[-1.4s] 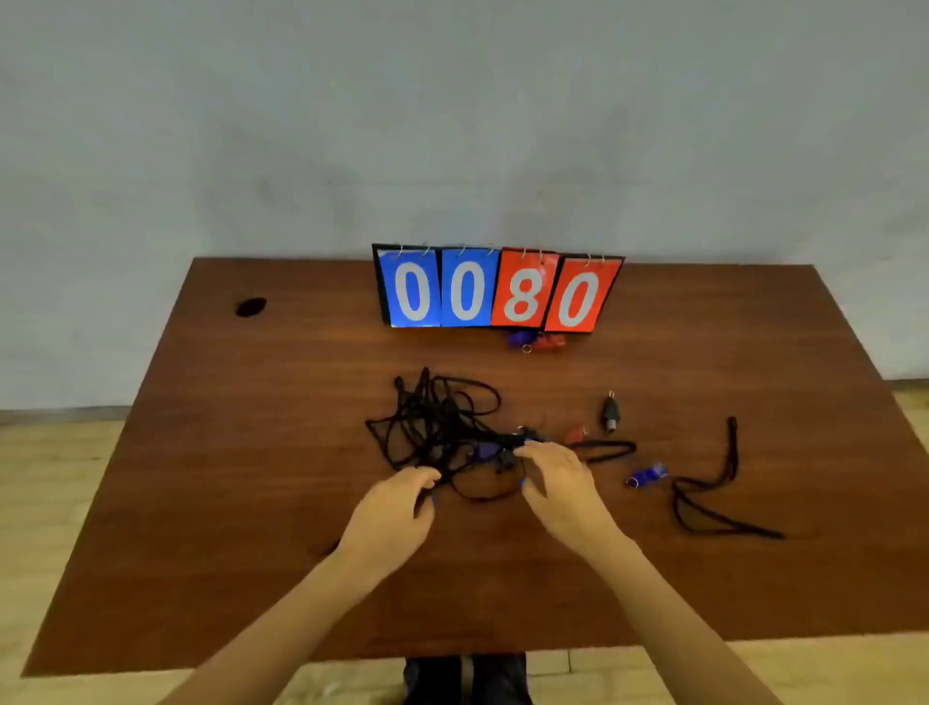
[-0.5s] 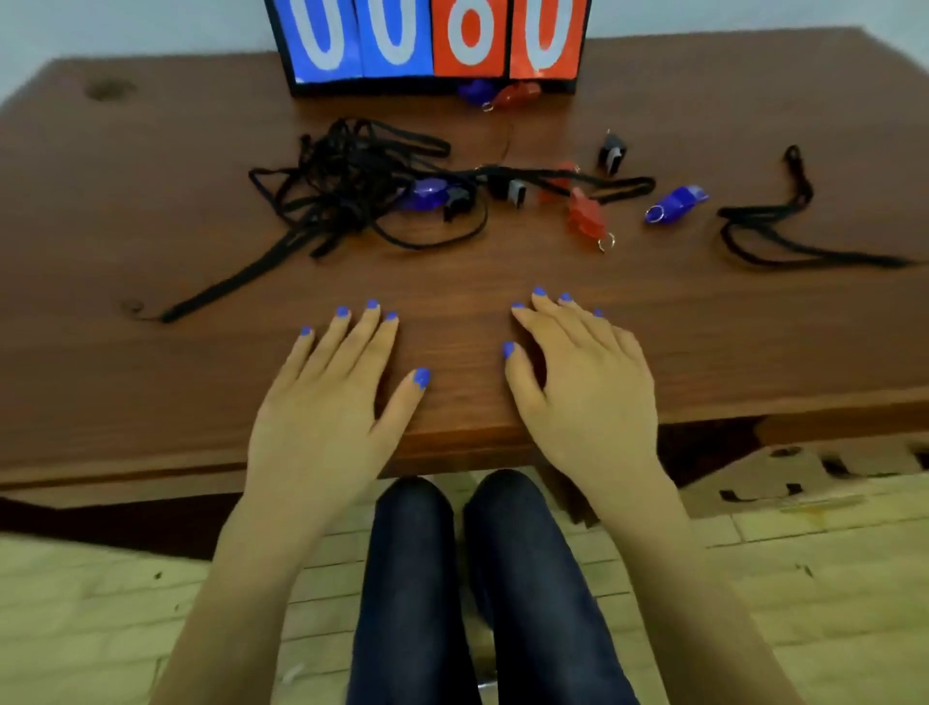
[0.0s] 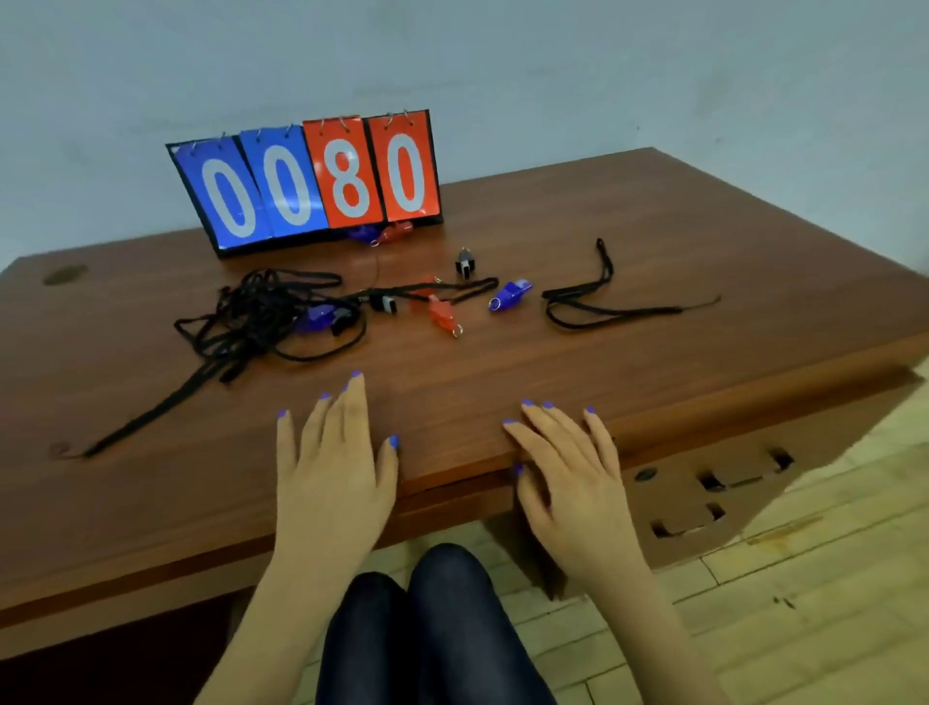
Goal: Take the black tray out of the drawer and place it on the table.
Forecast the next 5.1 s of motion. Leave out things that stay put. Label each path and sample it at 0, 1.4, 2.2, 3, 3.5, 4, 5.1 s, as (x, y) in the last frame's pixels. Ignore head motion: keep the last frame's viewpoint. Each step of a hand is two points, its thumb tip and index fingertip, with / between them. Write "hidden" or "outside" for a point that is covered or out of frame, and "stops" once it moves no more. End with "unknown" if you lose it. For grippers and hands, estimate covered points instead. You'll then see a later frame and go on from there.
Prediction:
wooden drawer: (740, 459) (777, 547) (840, 645) (868, 646) stops
black plastic tray: hidden (764, 507) (764, 507) (816, 577) (814, 580) (829, 574) outside
left hand: (386, 452)/(351, 387) (584, 444)/(601, 382) (591, 444)/(605, 380) (583, 451)/(601, 386) (581, 448)/(603, 384) (589, 456)/(602, 387) unknown
right hand: (525, 465)/(510, 418) outside/(858, 638) outside (706, 597)/(729, 604) (725, 639)/(729, 617) (831, 593)/(826, 582) outside

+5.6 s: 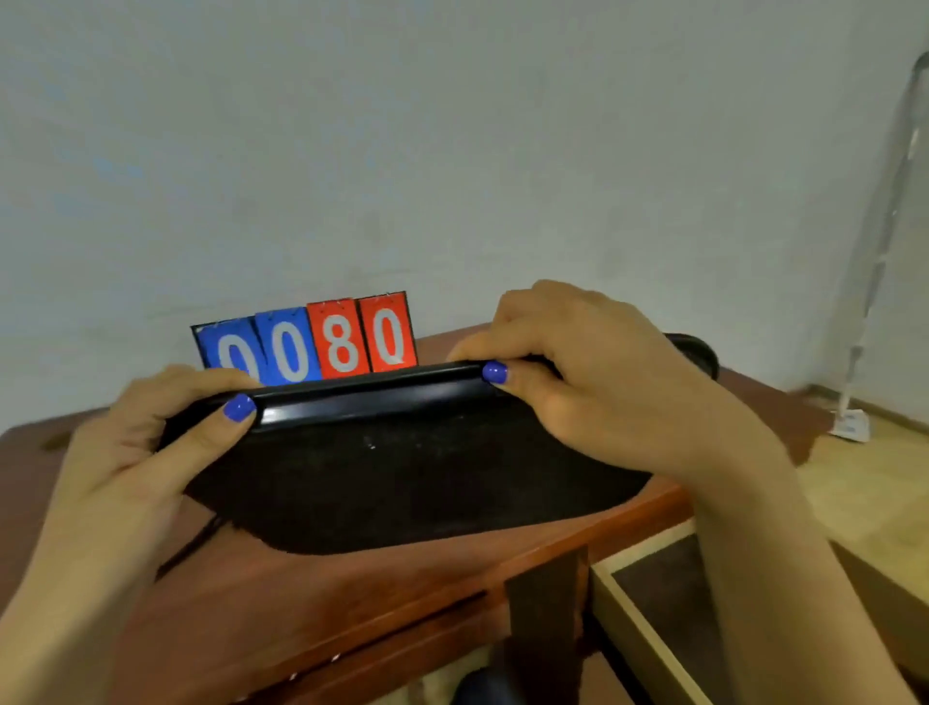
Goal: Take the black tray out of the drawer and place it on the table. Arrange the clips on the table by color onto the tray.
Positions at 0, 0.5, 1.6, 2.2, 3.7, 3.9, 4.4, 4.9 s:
wooden drawer: (697, 618) (697, 618) (697, 618) (827, 697) (590, 522) hidden hidden hidden
black plastic tray: (443, 454) (343, 515) (348, 493) stops
right hand: (480, 354)/(428, 336) (383, 526)/(348, 522) (614, 555)/(599, 512) outside (395, 438)/(371, 421) (324, 403)/(320, 397) (367, 409)/(381, 385) (381, 403)/(393, 383)

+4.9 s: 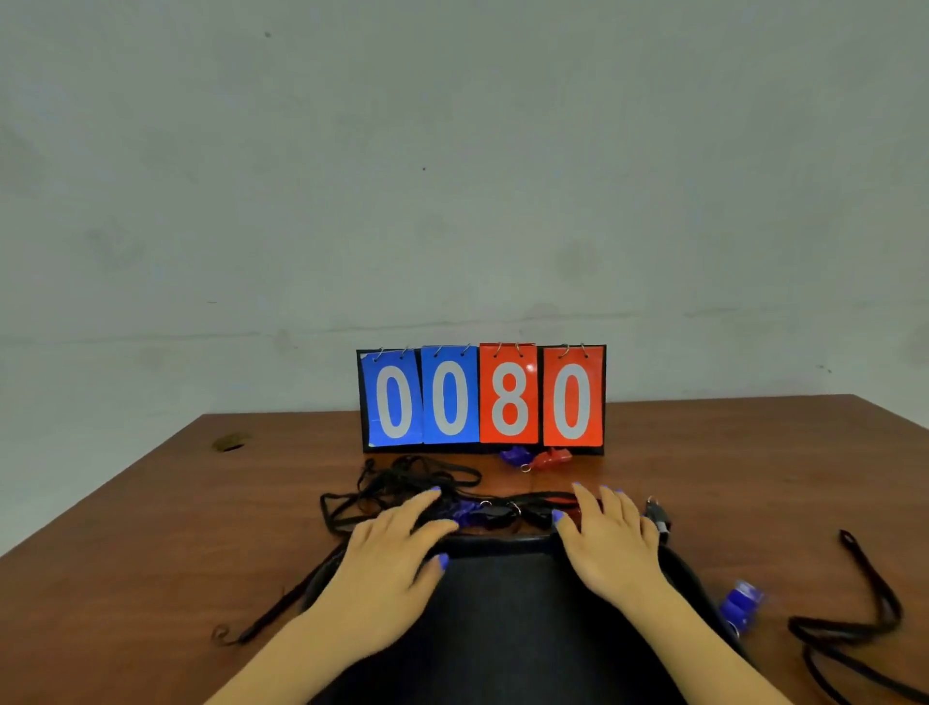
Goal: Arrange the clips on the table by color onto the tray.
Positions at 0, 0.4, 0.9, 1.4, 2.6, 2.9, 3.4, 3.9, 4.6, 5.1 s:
blue whistle: (464, 512) (464, 512) (425, 518) (411, 507) (353, 584) (358, 608) (345, 621) (339, 617) (347, 591) (352, 585)
black whistle: (540, 516) (540, 516) (537, 509) (538, 511) (540, 513) (540, 520) (460, 593) (424, 594) (400, 591) (388, 587)
left hand: (451, 558)/(460, 519) (424, 510)/(413, 482) (413, 503)/(422, 499) (399, 480)/(405, 478) (358, 534)/(364, 550) (367, 549)/(363, 572) (380, 556)/(355, 587) (353, 568)/(368, 572) (341, 602)/(379, 541) (362, 570)/(381, 529)
right hand: (559, 504)/(576, 474) (581, 481)/(574, 463) (553, 498)/(545, 485) (555, 499)/(554, 501) (532, 477)/(522, 489) (520, 482)/(514, 500) (427, 542)/(441, 571) (423, 540)/(427, 547) (392, 588)/(383, 567) (393, 586)/(364, 552)

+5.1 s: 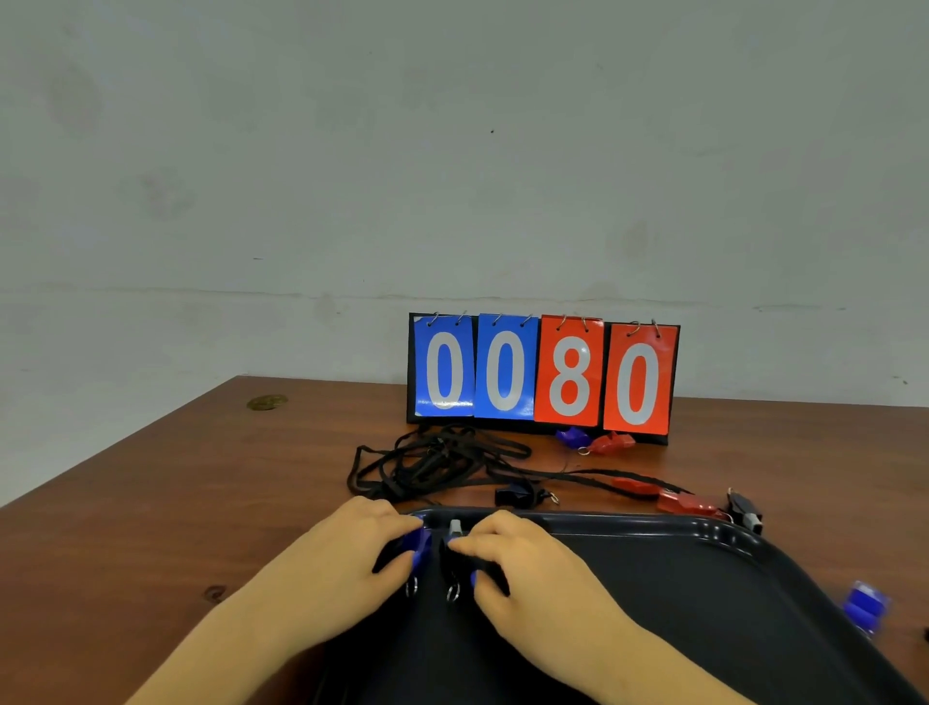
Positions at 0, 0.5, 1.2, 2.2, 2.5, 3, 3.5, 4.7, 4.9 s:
black whistle: (520, 496) (520, 496) (520, 496) (521, 494) (503, 484) (510, 524) (528, 577) (525, 589) (518, 577)
red whistle: (687, 504) (687, 504) (687, 504) (676, 500) (675, 497) (639, 441) (552, 514) (567, 564) (566, 563)
left hand: (428, 533)/(445, 493) (427, 534)/(441, 507) (426, 535)/(443, 481) (522, 486)/(520, 471) (500, 457)/(510, 443) (503, 491)/(523, 473) (531, 532)/(550, 524) (537, 573)/(545, 561) (540, 579)/(539, 536)
right hand: (464, 553)/(429, 513) (461, 556)/(430, 506) (461, 555)/(432, 502) (700, 485)/(703, 482) (702, 491)/(702, 482) (658, 438)/(656, 432) (560, 499)/(548, 498) (566, 543)/(548, 523) (561, 556)/(552, 542)

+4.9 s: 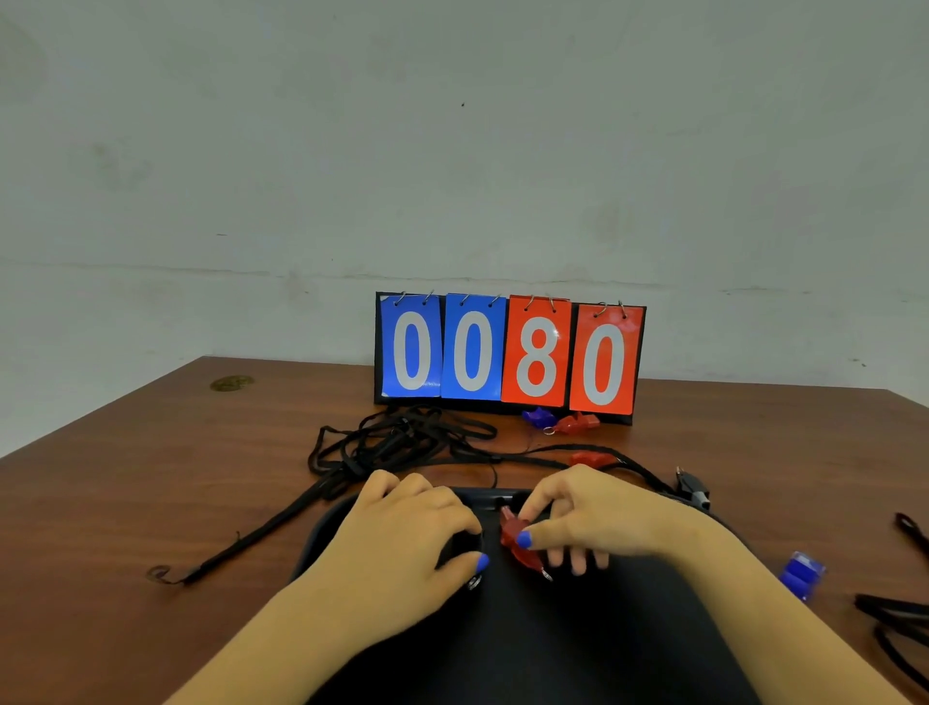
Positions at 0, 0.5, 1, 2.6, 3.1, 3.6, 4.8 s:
black whistle: (470, 552) (461, 536) (461, 535) (457, 541) hidden hidden hidden
red whistle: (520, 539) (508, 536) (497, 537) (487, 543) (487, 543) (487, 543) hidden
red whistle: (592, 459) (592, 459) (592, 459) (592, 459) (595, 458) (597, 454) (573, 547)
black whistle: (694, 490) (694, 490) (694, 490) hidden hidden hidden (603, 510)
left hand: (484, 553)/(493, 513) (408, 466)/(420, 445) (478, 514)/(477, 482) (542, 449)/(566, 436) (586, 453)/(589, 431) (584, 438)/(590, 430) (563, 505)/(595, 502)
right hand: (513, 532)/(508, 519) (501, 534)/(496, 492) (490, 538)/(480, 498) (625, 456)/(621, 451) (678, 467)/(685, 452) (682, 467)/(679, 462) (586, 502)/(561, 483)

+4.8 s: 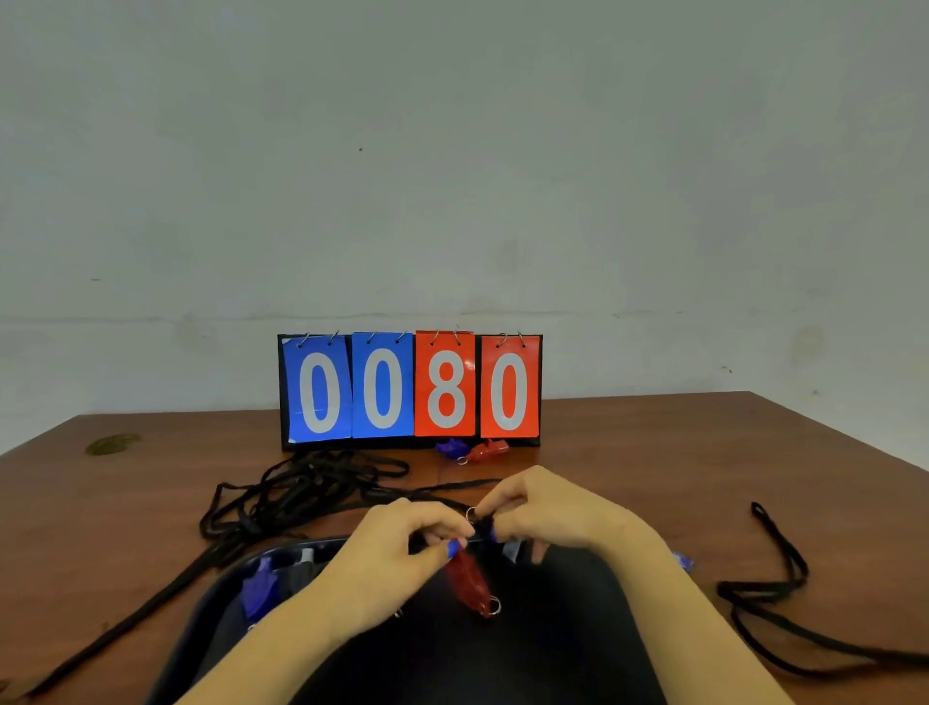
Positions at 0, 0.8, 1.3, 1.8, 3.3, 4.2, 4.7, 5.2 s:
red whistle: (469, 580) (457, 569) (458, 579) (450, 566) (433, 567) stops
black whistle: (498, 538) (485, 549) (506, 543) (483, 568) (477, 561) stops
left hand: (462, 538)/(488, 532) (451, 517)/(474, 507) (473, 542)/(479, 521) (466, 565)/(469, 511) (452, 552)/(458, 515) (452, 548)/(459, 523) (447, 527)/(467, 508) (451, 532)/(461, 502)
right hand: (489, 530)/(467, 513) (484, 522)/(474, 524) (490, 514)/(511, 537) (497, 536)/(512, 589) (461, 542)/(478, 553) (457, 534)/(475, 554) (524, 432)/(541, 447) (636, 525)/(667, 538)

